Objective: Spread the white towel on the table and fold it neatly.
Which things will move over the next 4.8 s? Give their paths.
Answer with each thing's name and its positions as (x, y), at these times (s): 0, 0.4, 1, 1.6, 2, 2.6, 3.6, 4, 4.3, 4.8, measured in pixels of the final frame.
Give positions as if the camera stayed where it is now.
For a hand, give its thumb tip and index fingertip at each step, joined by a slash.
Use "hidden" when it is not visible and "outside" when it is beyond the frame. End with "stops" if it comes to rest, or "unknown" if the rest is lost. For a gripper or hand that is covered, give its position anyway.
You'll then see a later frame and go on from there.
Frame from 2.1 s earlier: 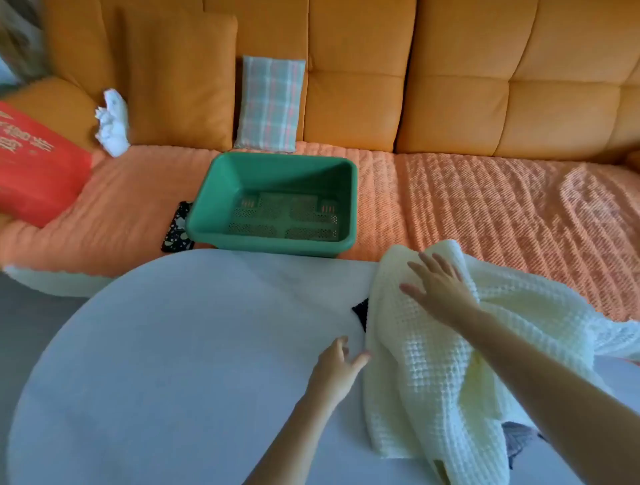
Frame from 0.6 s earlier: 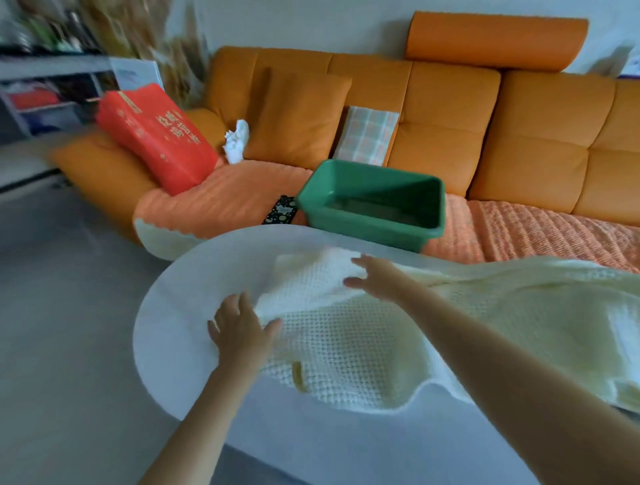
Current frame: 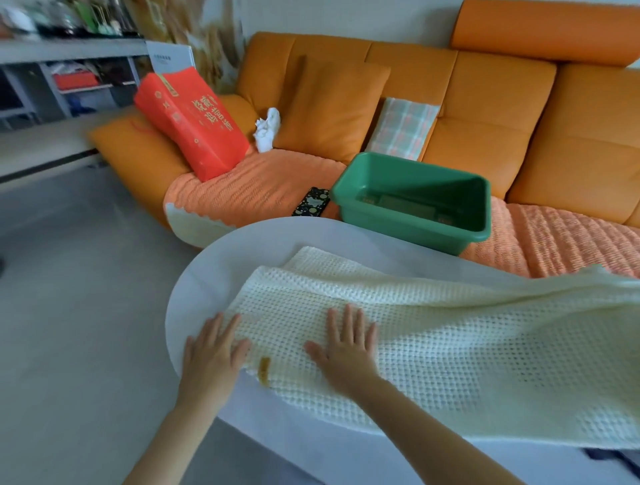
white knitted towel: (450, 355) (389, 357) (340, 338) (332, 322) (340, 331) (408, 340) (433, 353) (479, 394) (459, 379) (443, 369)
left hand: (246, 341)/(238, 319) (252, 331)/(235, 320) (181, 299)/(170, 303) (161, 292)/(144, 287) (259, 317)/(244, 285) (331, 340)/(330, 316) (514, 419)/(502, 387) outside (543, 370)/(524, 375) (563, 371)/(541, 311)
right hand: (309, 337)/(334, 306) (342, 282)/(352, 266) (292, 271)/(299, 274) (318, 223)/(325, 214) (286, 270)/(295, 248) (421, 373)/(412, 351) outside outside outside outside

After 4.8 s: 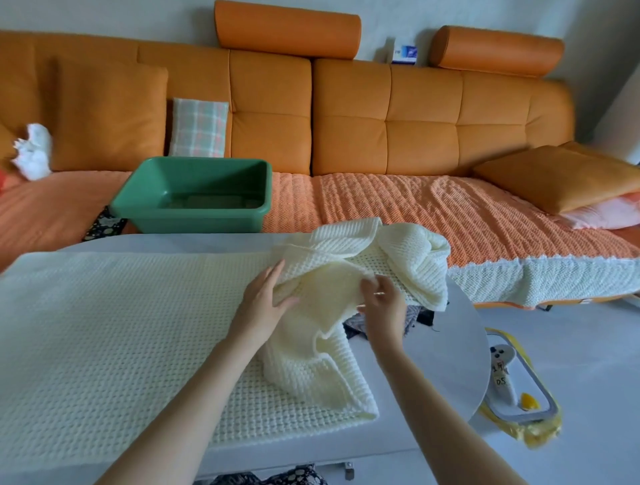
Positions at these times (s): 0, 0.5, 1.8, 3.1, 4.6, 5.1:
white knitted towel: (215, 330) (237, 332) (291, 332) (308, 344) (225, 340) (221, 344)
left hand: (299, 292)/(281, 255) (333, 297)/(323, 267) (350, 258)/(338, 248) (315, 308)/(291, 288) (210, 308)/(194, 288) (180, 342)/(163, 314)
right hand: (368, 277)/(361, 284) (467, 378)/(458, 355) (382, 355)/(390, 339) (357, 251)/(359, 244) (249, 326)/(261, 290) (250, 342)/(255, 303)

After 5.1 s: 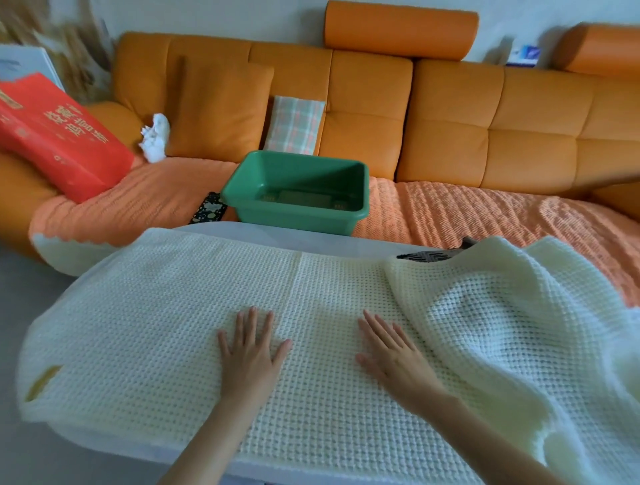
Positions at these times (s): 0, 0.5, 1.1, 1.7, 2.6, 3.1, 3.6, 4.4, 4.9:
white knitted towel: (325, 350) (377, 341) (402, 353) (382, 340) (401, 348) (364, 344) (348, 356) (260, 340) (216, 334)
left hand: (293, 341)/(269, 306) (475, 347)/(469, 311) (517, 305)/(476, 287) (458, 308)/(447, 289) (522, 334)/(514, 337) (456, 350)/(453, 340) (328, 287)/(320, 290) (163, 331)/(164, 319) (55, 389)/(56, 398)
right hand: (359, 355)/(361, 313) (628, 329)/outside (497, 360)/(481, 341) (607, 308)/(632, 334) (527, 379)/(512, 359) (547, 351)/(557, 362) (465, 185)/(462, 185) (289, 233)/(282, 233) (227, 251)/(234, 247)

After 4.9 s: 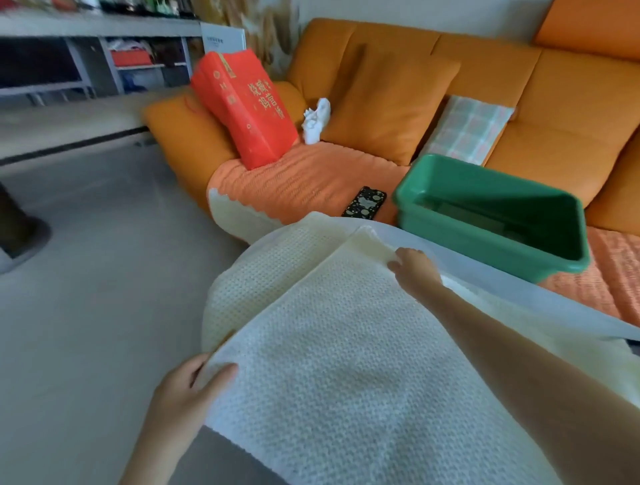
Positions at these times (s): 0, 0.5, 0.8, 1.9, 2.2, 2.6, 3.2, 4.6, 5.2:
white knitted towel: (380, 360) (322, 298) (322, 318) (339, 323) (324, 315) (312, 316) (333, 319) (436, 355) (478, 401)
left hand: (245, 369)/(237, 373) (179, 264)/(181, 274) (184, 308)/(185, 309) (199, 315)/(200, 324) (190, 312)/(193, 315) (186, 334)/(181, 332) (200, 305)/(204, 307) (303, 311)/(301, 276) (302, 310)/(303, 277)
right hand: (392, 262)/(396, 258) (343, 189)/(348, 191) (345, 215)/(346, 216) (361, 229)/(373, 234) (338, 227)/(349, 227) (331, 216)/(339, 215) (333, 230)/(341, 218) (371, 393)/(373, 342) (451, 478)/(444, 459)

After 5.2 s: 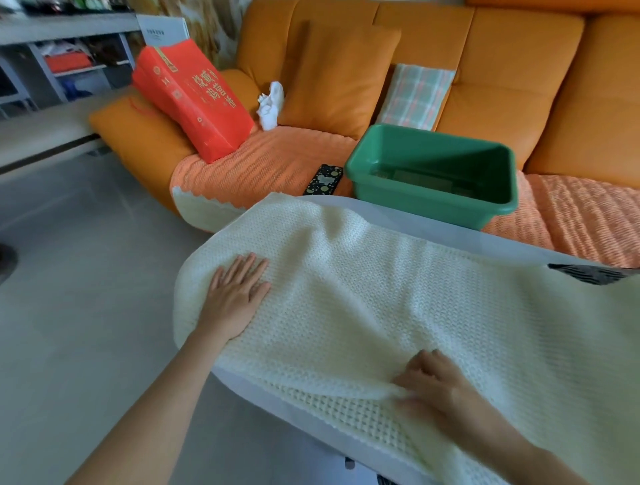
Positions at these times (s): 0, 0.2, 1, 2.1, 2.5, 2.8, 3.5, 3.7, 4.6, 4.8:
white knitted towel: (420, 330) (423, 334) (439, 346) (468, 365) (439, 342) (421, 324) (418, 324) (422, 330) (418, 333) (425, 335)
left hand: (266, 282)/(266, 254) (267, 282)/(266, 254) (372, 346)/(349, 296) (395, 417)/(385, 419) (400, 309)/(382, 280) (411, 320)/(391, 298) (409, 321)/(390, 296) (408, 321)/(387, 298) (495, 354)/(466, 333) (493, 354)/(466, 332)
right hand: (396, 390)/(394, 380) (396, 416)/(378, 380) (519, 339)/(522, 335) outside (487, 303)/(483, 285) (447, 260)/(458, 243) (462, 240)/(470, 238) (488, 246)/(496, 236) (591, 283)/(606, 268) outside

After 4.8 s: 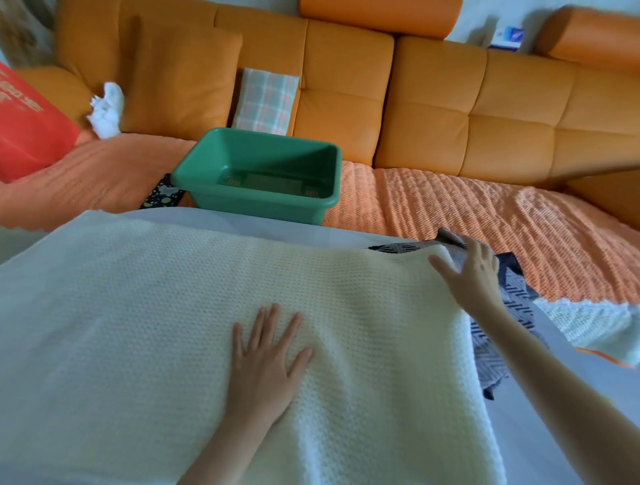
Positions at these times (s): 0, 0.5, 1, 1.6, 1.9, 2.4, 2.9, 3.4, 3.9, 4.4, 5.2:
white knitted towel: (250, 340) (234, 351) (212, 355) (230, 358) (218, 353) (260, 353) (282, 363) (289, 357) (296, 358) (294, 362) (274, 362)
left hand: (307, 343)/(295, 326) (348, 336)/(341, 325) (360, 377)/(330, 330) (370, 369)/(340, 337) (365, 364)/(344, 334) (366, 348)/(349, 316) (369, 386)/(347, 332) (370, 376)/(358, 338) (390, 389)/(385, 381) (398, 442)/(395, 378) outside
right hand: (433, 256)/(460, 237) (390, 288)/(384, 294) outside/(395, 447) (406, 319)/(410, 306) (370, 271)/(375, 277) (469, 264)/(471, 272) (482, 353)/(490, 364) (517, 378)/(523, 380) (548, 423)/(544, 412) (534, 439)/(554, 415) outside

